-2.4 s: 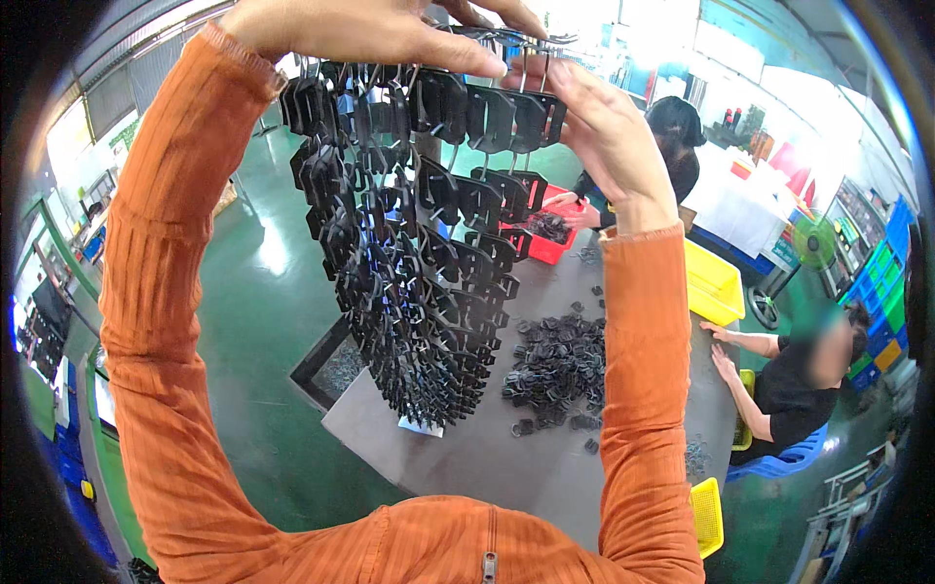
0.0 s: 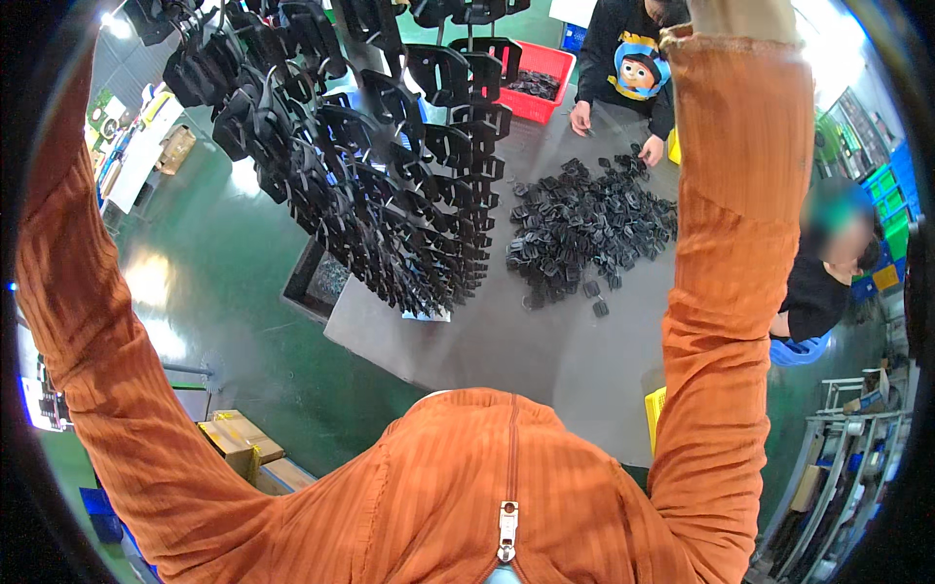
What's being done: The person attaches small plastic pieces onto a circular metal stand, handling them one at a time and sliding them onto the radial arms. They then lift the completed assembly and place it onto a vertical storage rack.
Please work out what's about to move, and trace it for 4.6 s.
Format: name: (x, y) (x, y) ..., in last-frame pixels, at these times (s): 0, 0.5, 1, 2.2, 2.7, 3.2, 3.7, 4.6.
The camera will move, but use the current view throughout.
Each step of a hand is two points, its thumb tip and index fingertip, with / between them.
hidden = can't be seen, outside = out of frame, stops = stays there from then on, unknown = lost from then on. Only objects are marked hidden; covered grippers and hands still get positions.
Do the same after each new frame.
metal stand with radial arms: hidden hidden hidden (302, 37) (302, 26) (328, 30) (358, 24) (315, 41)
chain of black buckles: (486, 124) (566, 148) (602, 163) hidden hidden hidden hidden hidden
chain of black buckles: hidden hidden hidden hidden (483, 19) (517, 44) (568, 21) (624, 114)

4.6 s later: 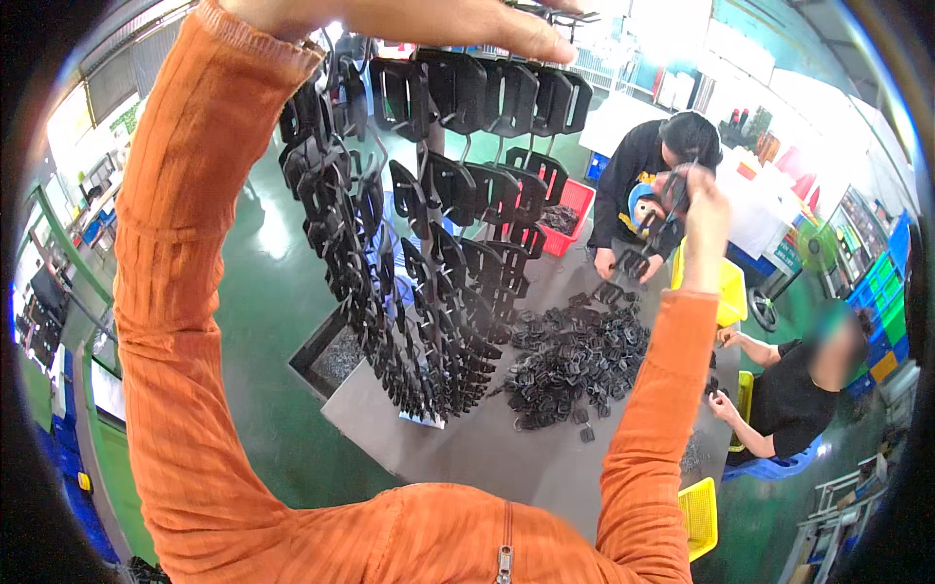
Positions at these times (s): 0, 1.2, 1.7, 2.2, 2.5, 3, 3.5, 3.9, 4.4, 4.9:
metal stand with radial arms: (431, 197) (410, 184) (434, 189) (450, 185) (433, 193) (448, 188) (443, 189) (427, 186) (438, 195) (422, 190)
chain of black buckles: hidden hidden hidden (551, 250) (639, 255) hidden hidden hidden hidden hidden
chain of black buckles: hidden hidden hidden hidden hidden (537, 230) (552, 242) (643, 267) hidden hidden
chain of black buckles: hidden hidden hidden hidden hidden hidden hidden hidden (533, 226) (634, 238)
left hand: (581, 72)/(563, 3) (504, 29)/outside (520, 46)/outside (543, 53)/(563, 15) (556, 43)/outside (540, 62)/outside (552, 60)/(571, 14) (532, 44)/outside (502, 62)/(557, 16) (525, 44)/(532, 4)
right hand: (698, 172)/(680, 174) (678, 112)/(667, 111) (632, 155)/(628, 140) (613, 53)/(597, 51) (710, 146)/(703, 143) (616, 77)/(595, 68) (628, 51)/(613, 46) (685, 180)/(682, 177) (579, 44)/(560, 38) (692, 132)/(683, 129)

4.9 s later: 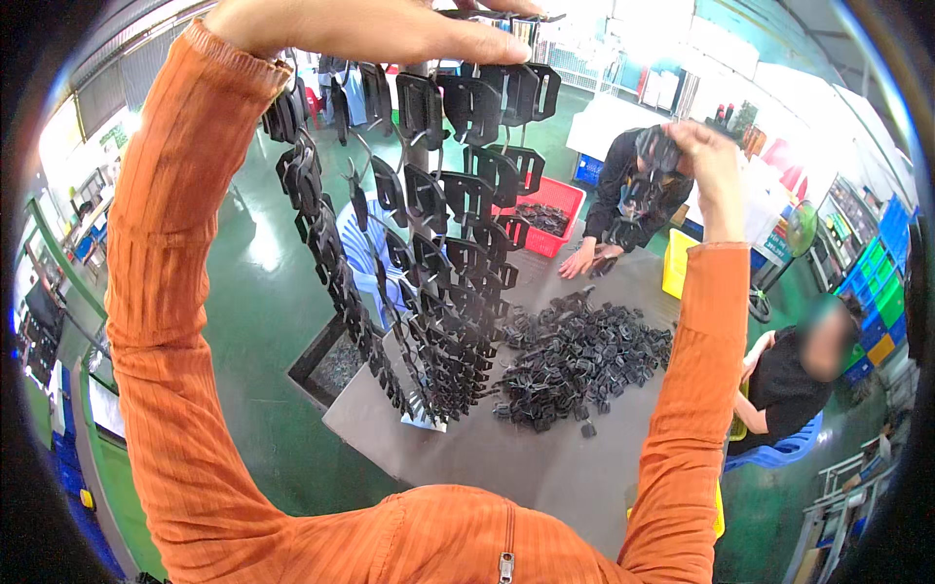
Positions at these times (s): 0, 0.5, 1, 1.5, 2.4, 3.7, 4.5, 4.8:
metal stand with radial arms: (421, 197) (446, 207) (438, 203) (428, 219) (421, 210) (413, 209) (409, 208) (419, 211)
chain of black buckles: hidden (542, 238) (639, 245) hidden hidden hidden hidden hidden
chain of black buckles: hidden hidden hidden hidden hidden (499, 236) (628, 258) hidden
left hand: (525, 49)/(525, 8) (514, 63)/(572, 11) (569, 46)/outside (521, 62)/(545, 16) (486, 64)/(516, 21) (433, 42)/(528, 8) (457, 42)/(516, 13) (475, 38)/(535, 8)
right hand: (675, 127)/(666, 124) (603, 55)/(573, 52) (701, 124)/(690, 114) (577, 50)/(554, 47) (604, 113)/(593, 107) (591, 91)/(574, 86) (660, 172)/(662, 164) (572, 57)/(551, 65)

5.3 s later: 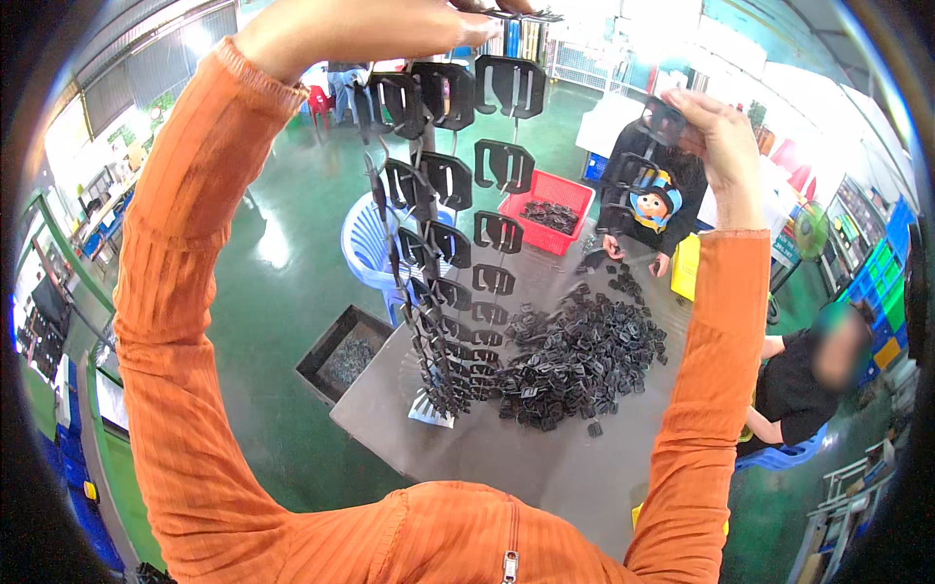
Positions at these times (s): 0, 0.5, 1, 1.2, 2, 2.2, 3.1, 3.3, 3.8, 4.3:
metal stand with radial arms: (427, 197) (434, 198) (413, 194) (417, 190) (421, 202) (433, 206) (428, 207) (425, 211) (442, 216) (422, 218)
chain of black buckles: (497, 234) (497, 234) (519, 224) (532, 217) hidden hidden hidden hidden hidden hidden
chain of black buckles: hidden hidden hidden hidden (501, 231) (508, 245) (621, 230) (628, 257) hidden hidden
chain of black buckles: hidden hidden hidden hidden hidden hidden (517, 228) (517, 228) (534, 245) (596, 243)
left hand: (496, 33)/(521, 20) (505, 42)/(517, 7) (396, 38)/outside (394, 57)/outside (410, 20)/(541, 5) (435, 29)/(549, 14) (492, 22)/outside (448, 17)/(532, 1) (499, 38)/(539, 23) (478, 23)/(521, 3)
right hand: (670, 97)/(659, 92) (587, 57)/(561, 57) (555, 40)/(542, 41) (565, 42)/(548, 43) (651, 148)/(651, 138) (580, 62)/(554, 66) (689, 116)/(675, 105) (662, 168)/(663, 162) (560, 55)/(530, 56) (675, 103)/(658, 92)

